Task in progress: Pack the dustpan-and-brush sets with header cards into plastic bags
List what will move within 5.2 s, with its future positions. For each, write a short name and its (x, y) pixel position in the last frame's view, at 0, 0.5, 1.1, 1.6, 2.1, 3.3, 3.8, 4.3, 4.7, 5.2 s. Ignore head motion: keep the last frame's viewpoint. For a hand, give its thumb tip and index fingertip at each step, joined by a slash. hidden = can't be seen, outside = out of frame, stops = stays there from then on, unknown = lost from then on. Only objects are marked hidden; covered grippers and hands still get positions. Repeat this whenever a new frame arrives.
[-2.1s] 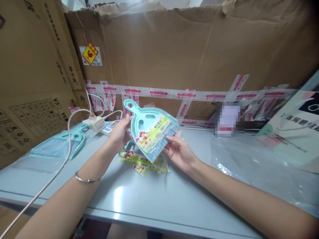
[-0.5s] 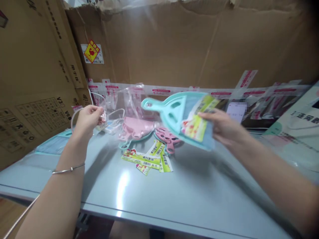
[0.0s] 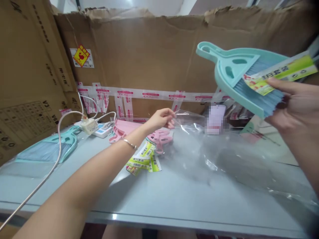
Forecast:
teal dustpan: (247, 78) (192, 121) (145, 142) (132, 133) (140, 139) (112, 113) (117, 117) (123, 121) (128, 123) (130, 137)
teal hand brush: (247, 74) (191, 118) (144, 137) (131, 131) (138, 140) (157, 167) (160, 165) (153, 130) stops
yellow-green header card: (280, 73) (206, 119) (151, 140) (156, 164) (156, 192) stops
clear plastic bag: (197, 143) (208, 158) (212, 154) stops
left hand: (171, 118)/(175, 118) (173, 128)/(174, 127) (141, 134)/(141, 130) (130, 127)/(130, 125) (132, 130)/(136, 127) (101, 115)/(96, 114) unknown
right hand: (261, 82)/(255, 73) (203, 119)/(202, 112) (158, 138)/(159, 137) (160, 160)/(163, 152) (134, 131)/(136, 129) (161, 162)/(160, 165) (166, 163)/(162, 166) (165, 129)/(157, 132) (150, 122)/(149, 117) (155, 154)/(155, 144)

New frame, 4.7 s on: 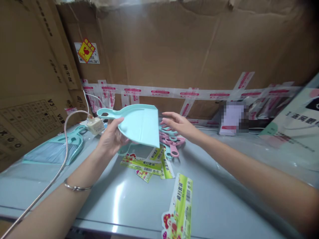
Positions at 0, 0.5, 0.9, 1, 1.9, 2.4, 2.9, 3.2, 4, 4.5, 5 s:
teal dustpan: (138, 124) (141, 139) (132, 128) (126, 123) (142, 160) (154, 189) (148, 185) (149, 198) (151, 167) (177, 156) (174, 152)
teal hand brush: (167, 131) (167, 131) (167, 131) (167, 131) (167, 131) (167, 131) (167, 131) (165, 132) (194, 146) (173, 148) (173, 150)
yellow-green header card: (179, 208) (179, 208) (192, 206) (195, 206) hidden hidden hidden hidden hidden (132, 171) (132, 171)
left hand: (126, 118)/(127, 117) (124, 117)/(126, 120) (113, 112)/(118, 112) (108, 109)/(113, 109) unknown
right hand: (163, 122)/(161, 117) (173, 161)/(170, 148) unknown

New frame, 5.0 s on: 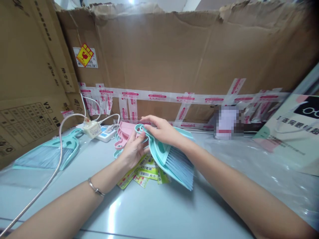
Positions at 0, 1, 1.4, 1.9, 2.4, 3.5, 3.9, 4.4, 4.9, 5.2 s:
teal dustpan: (169, 156) (173, 152) (177, 158) (178, 165) (180, 184) (171, 179) (230, 136) (224, 167) hidden hidden
teal hand brush: (169, 154) (169, 148) (172, 154) (174, 162) (174, 180) (168, 178) (229, 134) (224, 165) hidden hidden
pink dustpan: (127, 131) (127, 131) (127, 131) (127, 131) (127, 131) (127, 131) (127, 131) (127, 131) (134, 144) (134, 143)
left hand: (148, 131)/(145, 127) (147, 135)/(146, 136) (150, 134)/(147, 138) (152, 155)/(147, 161) (156, 174)/(147, 174) (146, 168)/(143, 165) (127, 122)/(134, 129) (129, 130)/(130, 132) (133, 143)/(128, 148) (134, 148)/(128, 149)
right hand: (145, 125)/(140, 122) (194, 142)/(179, 141) (184, 151)/(178, 146) (182, 153)/(178, 149) (181, 159)/(175, 155) (184, 162)/(177, 156) (219, 137)/(219, 129) (214, 149)/(210, 145) (292, 188)/(281, 177) (178, 155)/(174, 152)

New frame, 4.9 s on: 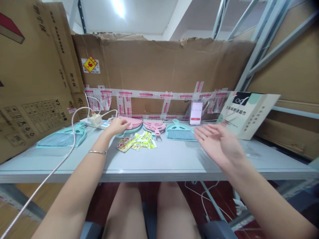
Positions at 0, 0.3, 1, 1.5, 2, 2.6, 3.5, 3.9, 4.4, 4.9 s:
pink dustpan: (132, 122) (132, 122) (129, 116) (131, 108) (144, 126) (150, 143) (151, 143) (147, 140) (145, 138) (144, 114)
pink hand brush: (154, 125) (154, 125) (153, 124) (160, 118) (165, 117) (148, 138) (148, 139) (145, 136) (144, 135) (143, 110)
left hand: (131, 125)/(127, 129) (131, 129)/(127, 130) (121, 116)/(118, 116) (113, 108)/(108, 108) (128, 112)/(127, 109) (136, 127)/(137, 119) (143, 125)/(143, 123) (144, 125)/(141, 127) (143, 124)/(138, 125) (121, 105)/(128, 112)
right hand: (202, 125)/(200, 122) (159, 125)/(157, 125) (152, 129)/(151, 128) (177, 106)/(175, 107) (165, 98)/(160, 101) (133, 120)/(134, 121) (146, 131)/(148, 134) (144, 126)/(148, 129) (143, 124)/(147, 127) (155, 107)/(154, 109)

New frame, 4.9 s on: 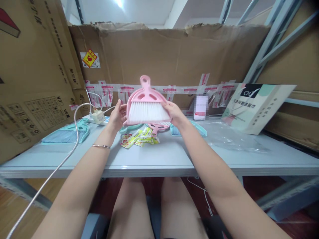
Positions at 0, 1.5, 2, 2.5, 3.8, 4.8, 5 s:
pink dustpan: (147, 108) (186, 128) (194, 127) stops
pink hand brush: (147, 104) (185, 126) (193, 126) stops
pink dustpan: hidden hidden (132, 116) (128, 102) (140, 119) (153, 128) (152, 128)
pink hand brush: (159, 127) (159, 127) (157, 123) (171, 104) (144, 119) (151, 123) (150, 124)
right hand: (159, 102)/(157, 104) (188, 119)/(188, 115) (159, 127)/(159, 123) (176, 103)/(174, 99) (138, 117)/(136, 111) (151, 109)/(151, 109) (152, 115)/(153, 119)

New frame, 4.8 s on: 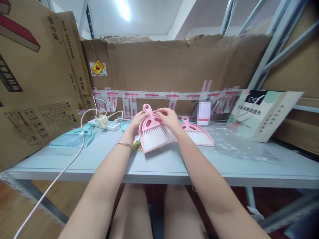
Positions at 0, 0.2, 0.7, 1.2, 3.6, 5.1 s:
pink dustpan: (156, 133) (154, 134) (157, 133) (155, 134) (194, 132) (200, 135)
pink hand brush: (154, 129) (152, 129) (155, 128) (153, 131) (192, 129) (198, 132)
teal dustpan: hidden hidden hidden hidden (136, 128) (133, 112)
teal hand brush: (163, 129) (163, 129) (163, 129) (163, 129) (163, 129) (166, 116)
left hand: (151, 114)/(152, 112) (151, 115)/(153, 112) (153, 120)/(154, 119) (154, 124)/(149, 126) (133, 121)/(131, 123) (127, 106)/(121, 100)
right hand: (154, 115)/(154, 115) (154, 121)/(156, 124) (156, 120)/(155, 123) (153, 120)/(155, 126) (197, 126)/(199, 124) (166, 114)/(169, 118)

